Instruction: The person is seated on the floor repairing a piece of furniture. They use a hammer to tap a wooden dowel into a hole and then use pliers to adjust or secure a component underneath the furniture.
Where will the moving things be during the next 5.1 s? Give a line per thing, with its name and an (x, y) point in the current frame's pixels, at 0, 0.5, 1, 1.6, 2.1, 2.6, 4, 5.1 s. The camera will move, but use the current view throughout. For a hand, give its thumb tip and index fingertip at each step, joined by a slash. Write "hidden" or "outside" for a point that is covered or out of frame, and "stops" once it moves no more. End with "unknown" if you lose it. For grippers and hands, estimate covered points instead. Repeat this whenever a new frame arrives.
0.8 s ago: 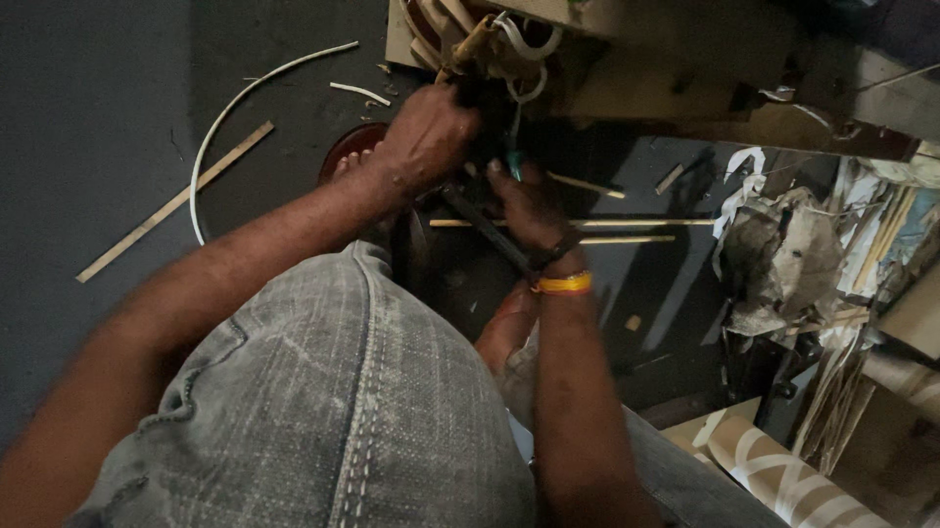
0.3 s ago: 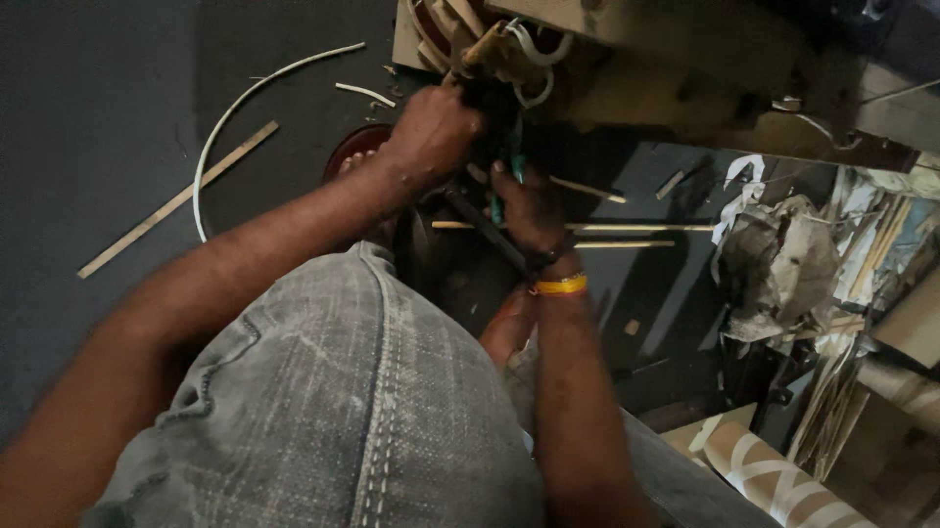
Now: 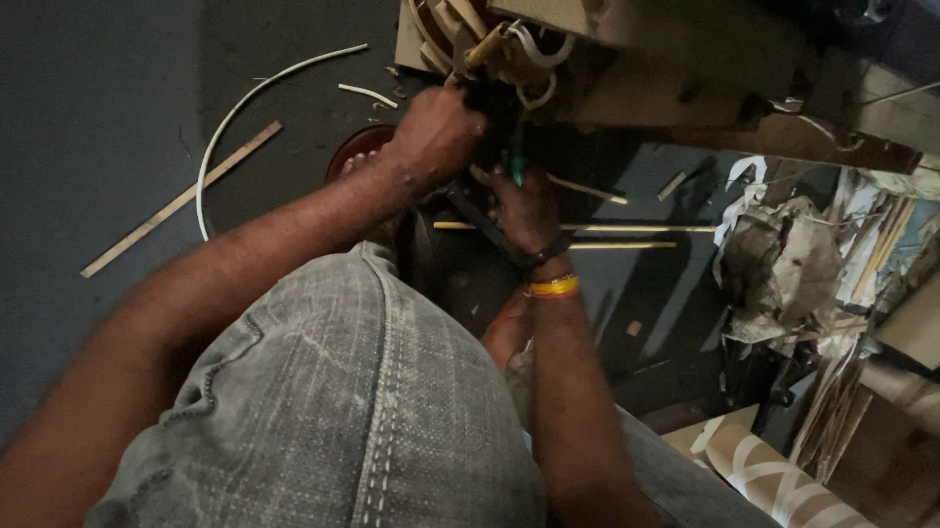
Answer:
green-handled pliers: (513, 170) (513, 173) (511, 172) (506, 173) (504, 172) (504, 171) hidden (499, 193)
left hand: (464, 131)/(461, 129) (464, 134)/(467, 124) (466, 121)/(456, 122) (484, 108)/(492, 109) (458, 134)/(457, 128) (467, 138)/(465, 128) (478, 138)/(478, 121) (472, 122)/(475, 112)
right hand: (493, 171)/(493, 189) (499, 176)/(495, 183) (495, 172)/(490, 183) (492, 167)/(481, 169) (486, 168)/(476, 167) (490, 167)/(477, 163) (498, 178)/(520, 163) (519, 124)/(522, 89)

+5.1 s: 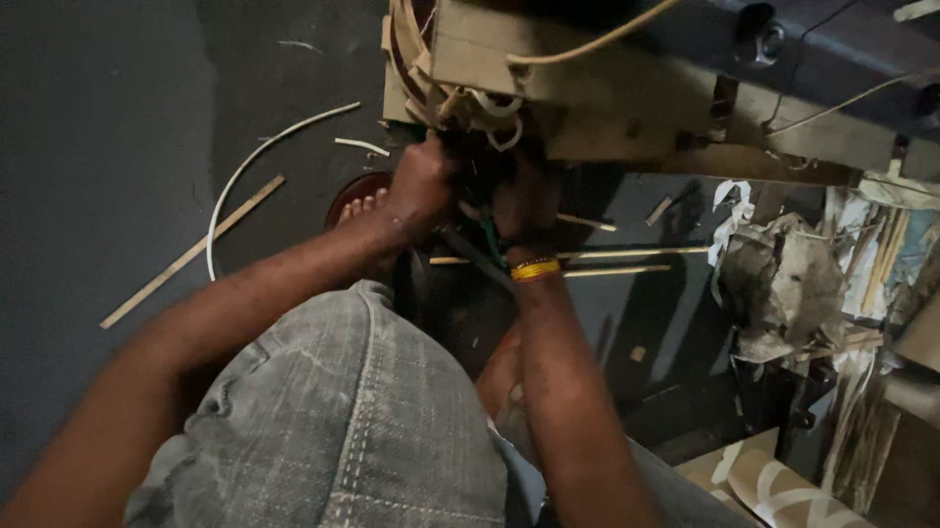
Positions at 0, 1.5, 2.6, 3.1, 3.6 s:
left hand: (460, 168)/(463, 159) (466, 137)/(458, 127) (228, 51)/(229, 37) (556, 252)/(530, 230) (591, 216)/(584, 208)
right hand: (503, 168)/(504, 136) (563, 150)/(568, 119) (599, 278)/(595, 232) (687, 173)/(651, 164) (585, 309)/(580, 303)

